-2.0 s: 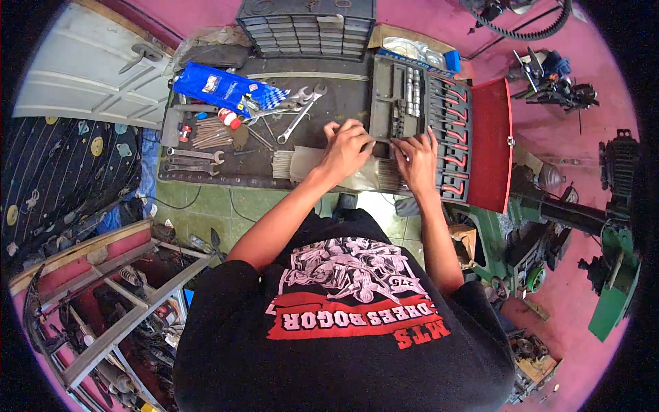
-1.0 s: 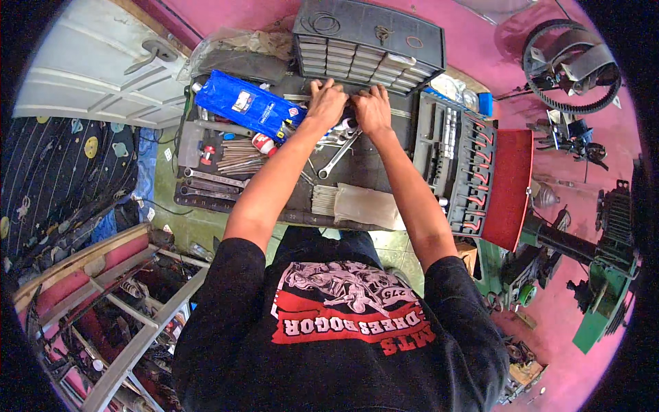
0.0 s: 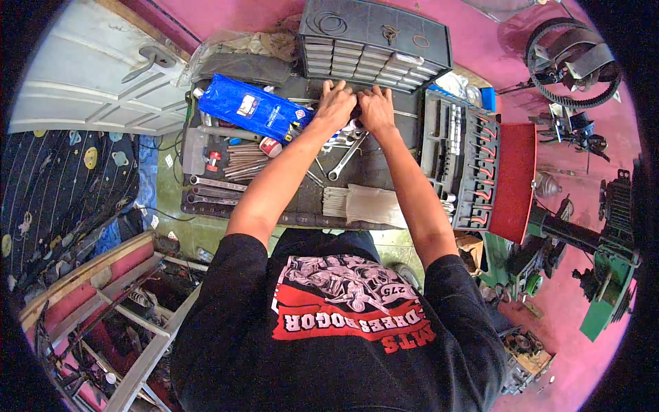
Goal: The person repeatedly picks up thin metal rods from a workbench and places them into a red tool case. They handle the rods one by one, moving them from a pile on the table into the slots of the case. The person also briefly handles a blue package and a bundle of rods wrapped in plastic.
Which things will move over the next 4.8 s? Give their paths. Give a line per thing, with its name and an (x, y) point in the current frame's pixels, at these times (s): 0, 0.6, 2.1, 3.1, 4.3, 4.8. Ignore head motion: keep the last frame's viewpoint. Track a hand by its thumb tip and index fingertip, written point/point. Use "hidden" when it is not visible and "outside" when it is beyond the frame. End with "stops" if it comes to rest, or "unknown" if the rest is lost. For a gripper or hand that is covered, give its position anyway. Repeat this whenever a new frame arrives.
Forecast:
small bunch of thin metal rods: (355, 105) (354, 105) (375, 117) (460, 183) (478, 221) (459, 215)
left hand: (346, 105)/(349, 102) (344, 107)/(345, 105) (393, 123)/(395, 118) (458, 184)/(463, 179) (461, 218)/(466, 214) (440, 212)/(445, 207)
right hand: (364, 107)/(360, 99) (364, 108)/(362, 103) (435, 131)/(435, 123) (499, 194)/(506, 191) (506, 226)/(510, 225) (490, 219)/(494, 217)

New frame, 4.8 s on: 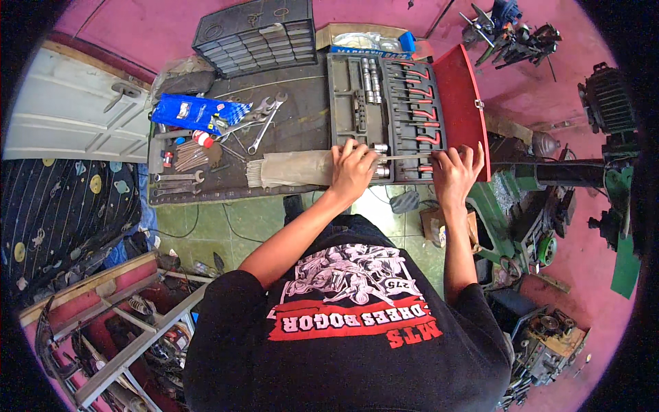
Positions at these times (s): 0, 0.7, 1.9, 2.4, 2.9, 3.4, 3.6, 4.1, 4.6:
small bunch of thin metal rods: (383, 158) (365, 156) (349, 162) (350, 161) (353, 160) (344, 161) hidden hidden hidden
left hand: (372, 166)/(374, 158) (354, 166)/(357, 157) (344, 169)/(343, 161) (346, 171)/(351, 162) (351, 168)/(356, 162) (342, 169)/(348, 165) (342, 171)/(345, 166) (272, 161)/(272, 153) (254, 190)/(250, 181)
right hand: (436, 159)/(438, 154) (418, 157)/(419, 154) (404, 161)/(404, 158) (403, 159)/(402, 155) (399, 160)/(396, 158) (372, 165)/(367, 160) (362, 166)/(362, 161) (379, 160)/(388, 153) (380, 182)/(390, 163)

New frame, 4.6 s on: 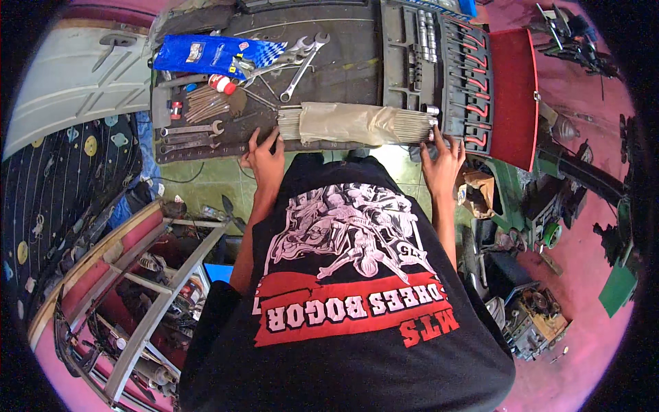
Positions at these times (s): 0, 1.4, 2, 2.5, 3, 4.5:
single thin metal rod: (327, 21) (327, 21) (327, 21) (327, 21) (327, 21) (337, 30)
left hand: (281, 140)/(276, 129) (279, 126)/(275, 111) (297, 117)/(297, 106) (300, 114)/(298, 109) (279, 44)/(280, 41) (299, 36)/(305, 31)
right hand: (424, 145)/(436, 126) (423, 131)/(433, 112) (420, 117)/(423, 111) (423, 118)/(427, 113) (372, 43)/(369, 35) (421, 43)/(414, 33)

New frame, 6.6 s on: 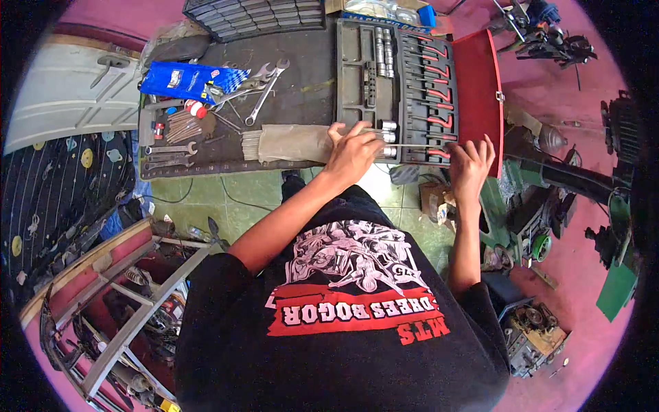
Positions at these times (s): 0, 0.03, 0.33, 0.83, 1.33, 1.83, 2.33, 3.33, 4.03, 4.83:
bundle of metal rods in plastic sleeve: (312, 143) (311, 143) (311, 143) (309, 143) (317, 145) (301, 143) (308, 143) (327, 116) (401, 28) outside
single thin metal rod: (396, 145) (394, 145) (369, 147) hidden hidden hidden hidden hidden hidden hidden
left hand: (374, 151)/(381, 146) (374, 151)/(380, 146) (368, 153)/(375, 147) (360, 154)/(363, 151) (321, 145)/(326, 137) (276, 161)/(276, 145) (274, 153)/(280, 145) (269, 116)/(278, 114) (339, 20)/(349, 20) outside
right hand: (457, 155)/(452, 145) (452, 154)/(447, 144) (419, 152)/(412, 145) (384, 152)/(384, 146) (377, 153)/(382, 147) (348, 155)/(343, 139) (352, 150)/(345, 141) (402, 123)/(387, 112) (457, 47)/(449, 34) (451, 10)/(448, 1)

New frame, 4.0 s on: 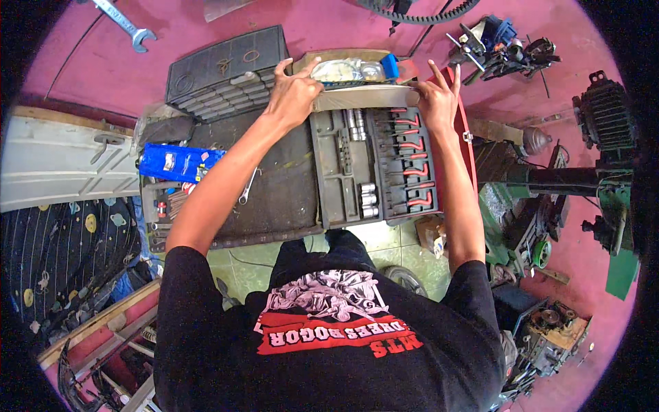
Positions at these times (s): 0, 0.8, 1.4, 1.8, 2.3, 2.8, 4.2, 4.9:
bundle of metal rods in plastic sleeve: (362, 98) (363, 57) (355, 45) (358, 60) (355, 62) (353, 60) (354, 73) (354, 71)
left hand: (308, 94)/(317, 92) (310, 46)/(314, 45) (304, 34)/(307, 30) (317, 52)/(320, 50) (333, 64)/(324, 51) (323, 65)/(324, 66) (340, 79)/(333, 60) (336, 81)/(328, 59)
right hand: (421, 94)/(412, 83) (412, 54)/(407, 45) (395, 39)/(394, 32) (403, 63)/(395, 56) (387, 63)/(390, 48) (387, 64)/(381, 61) (386, 85)/(386, 71) (379, 80)/(381, 62)

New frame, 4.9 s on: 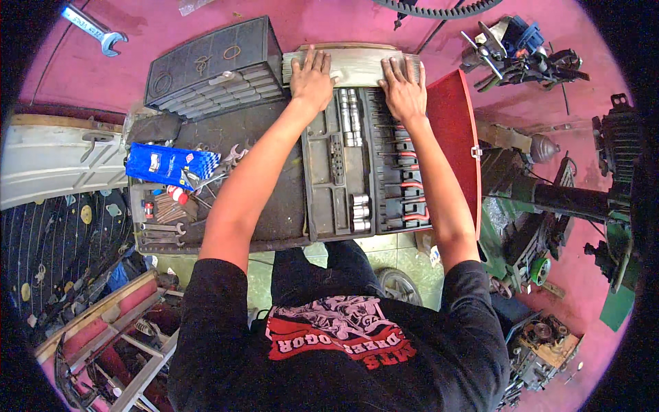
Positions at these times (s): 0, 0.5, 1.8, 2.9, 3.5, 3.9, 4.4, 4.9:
right hand: (382, 79)/(385, 58) (382, 66)/(385, 48) (378, 65)/(383, 47) (376, 57)/(380, 40) (381, 69)/(387, 49) (384, 70)/(384, 51) (377, 79)/(374, 62) (290, 138)/(277, 122)

